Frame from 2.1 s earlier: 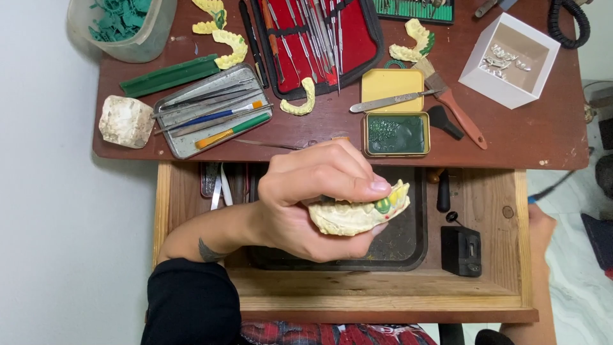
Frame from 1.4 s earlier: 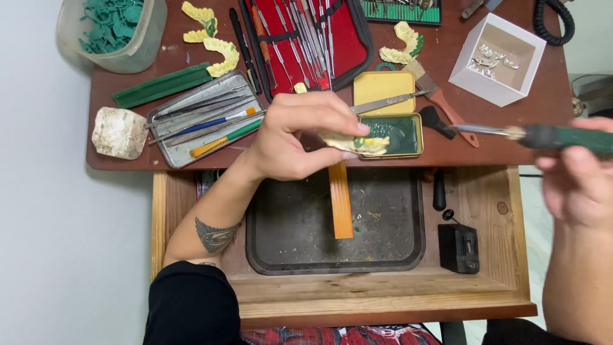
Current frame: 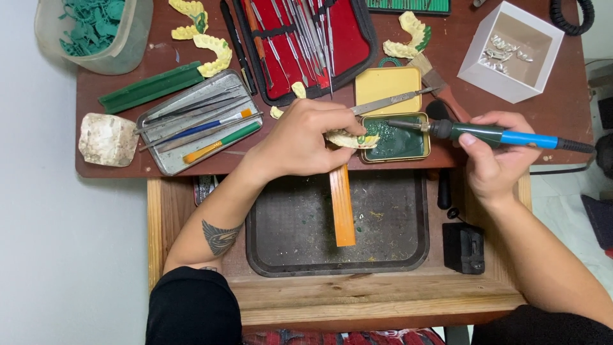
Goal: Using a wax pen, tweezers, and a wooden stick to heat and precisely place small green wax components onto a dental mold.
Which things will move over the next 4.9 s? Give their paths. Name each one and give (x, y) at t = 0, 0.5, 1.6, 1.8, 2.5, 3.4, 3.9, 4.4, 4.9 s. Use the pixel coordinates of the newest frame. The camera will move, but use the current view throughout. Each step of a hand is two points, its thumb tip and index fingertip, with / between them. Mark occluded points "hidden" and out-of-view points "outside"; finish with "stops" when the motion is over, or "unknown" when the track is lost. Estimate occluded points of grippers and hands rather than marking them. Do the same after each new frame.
pale yellow dental mold with one green wax tooth: (352, 140) (353, 140) (354, 188) (359, 199) (360, 207) (359, 209) stops
green and blue electric wax pen: (484, 133) (495, 135) (560, 163) (550, 165) (549, 173) (547, 177) stops
left hand: (346, 144)/(359, 137) (346, 143)/(359, 135) (369, 222)/(354, 173) (371, 227)/(356, 187) (374, 225)/(352, 198) (374, 226)/(351, 201) stops
right hand: (466, 133)/(480, 122) (482, 134)/(496, 122) (593, 190)/(582, 147) (581, 189)/(573, 149) (576, 200)/(567, 157) (571, 204)/(565, 161) (569, 203)/(563, 161) (566, 206)/(562, 163) (569, 206)/(561, 166)

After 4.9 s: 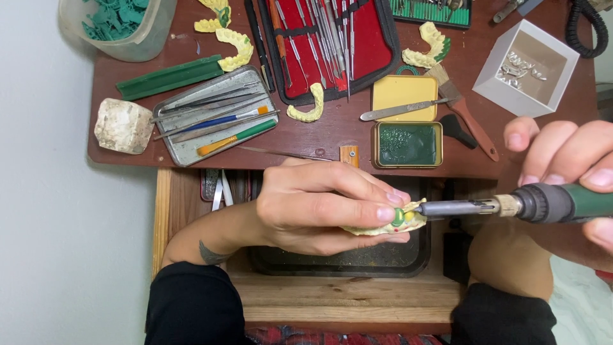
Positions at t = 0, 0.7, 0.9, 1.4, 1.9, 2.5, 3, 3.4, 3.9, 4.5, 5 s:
pale yellow dental mold with one green wax tooth: (391, 223) (391, 223) (391, 223) (402, 224) (397, 224) (369, 182) (368, 184) (367, 186) stops
green and blue electric wax pen: (575, 203) (578, 203) (581, 205) (604, 168) (587, 122) (489, 98) (485, 100) stops
left hand: (402, 240)/(389, 215) (402, 241)/(388, 216) (402, 241)/(388, 217) (388, 228)/(383, 221) (377, 229)/(378, 218) (390, 205)/(368, 173) (394, 200)/(373, 174) (395, 202)/(375, 176) (397, 203)/(377, 178) stops
right hand: (596, 230)/(592, 191) (600, 230)/(594, 191) (601, 234)/(593, 192) outside/(598, 181) outside/(600, 114) (476, 108)/(478, 100) stops

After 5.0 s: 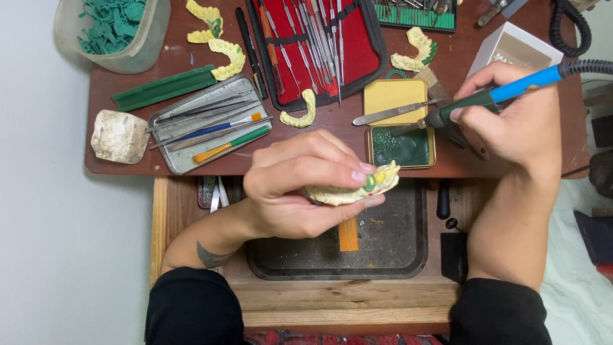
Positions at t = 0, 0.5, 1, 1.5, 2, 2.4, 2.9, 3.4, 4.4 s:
pale yellow dental mold with one green wax tooth: (354, 191) (354, 191) (363, 200) (382, 190) (380, 198) stops
green and blue electric wax pen: (470, 103) (484, 104) (587, 181) (563, 200) stops
left hand: (383, 203)/(361, 181) (383, 203)/(362, 181) (389, 215)/(368, 190) (373, 206)/(371, 202) (379, 213)/(372, 206) stops
right hand: (461, 110)/(462, 103) (478, 110)/(480, 99) (600, 191)/(595, 164) (577, 222)/(584, 185) stops

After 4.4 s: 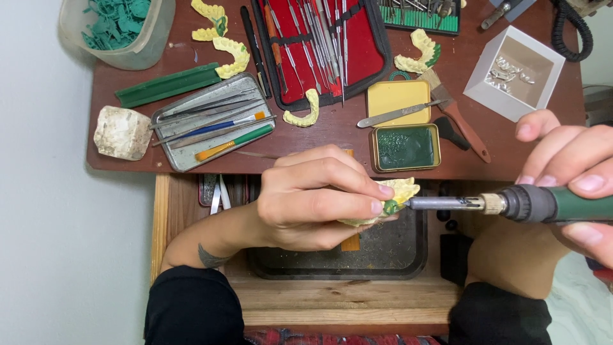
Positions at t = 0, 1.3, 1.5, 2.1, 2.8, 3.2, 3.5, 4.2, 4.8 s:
pale yellow dental mold with one green wax tooth: (385, 199) (386, 199) (382, 213) (380, 220) (379, 220) (379, 221) (379, 220) (388, 199) (389, 200)
green and blue electric wax pen: (562, 204) (574, 204) (578, 208) (568, 209) (562, 210) (563, 210) (563, 208) (591, 201) (597, 195)
left hand: (382, 214)/(378, 208) (383, 213)/(379, 206) (395, 231)/(376, 209) (397, 245)/(373, 210) (397, 240)/(375, 211) (396, 239)/(375, 212) (394, 238)/(376, 212) (372, 215)/(378, 216) (380, 230)/(385, 238)
right hand: (577, 226)/(585, 192) (582, 221)/(590, 190) (591, 228)/(597, 196) (581, 229)/(592, 195) (577, 228)/(589, 195) (574, 228)/(585, 195) (582, 231)/(593, 194) (608, 223)/(587, 190) (606, 221)/(582, 183)

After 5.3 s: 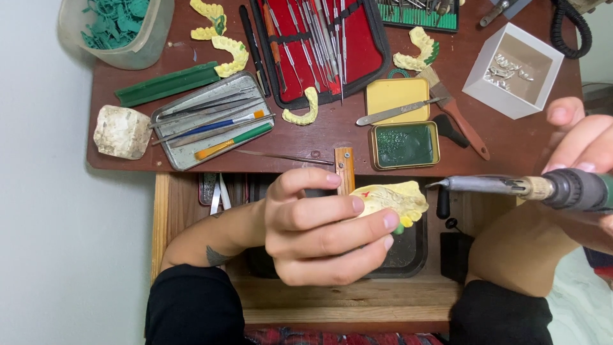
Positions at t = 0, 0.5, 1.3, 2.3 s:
pale yellow dental mold with one green wax tooth: (387, 201) (386, 223) (371, 208) (361, 222)
green and blue electric wax pen: (600, 192) (600, 177) stops
left hand: (371, 247)/(386, 243) (376, 228)/(376, 224) (373, 229)/(373, 229) (383, 254)/(355, 205)
right hand: (612, 221)/(584, 182) (553, 129)/(553, 152) (591, 137)/(576, 168) (556, 123)/(558, 156)

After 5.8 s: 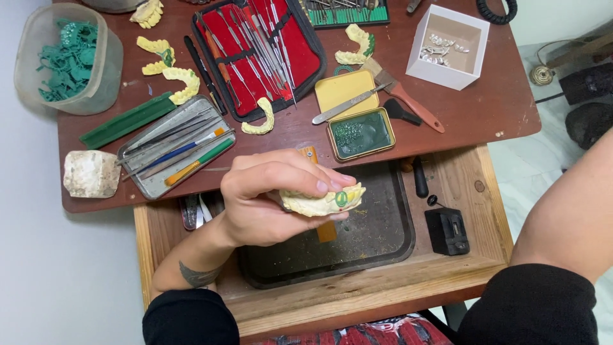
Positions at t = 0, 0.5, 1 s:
pale yellow dental mold with one green wax tooth: (322, 202) (306, 203) (283, 236)
left hand: (346, 221)/(325, 194) (334, 218)/(309, 196) (313, 224)/(287, 219)

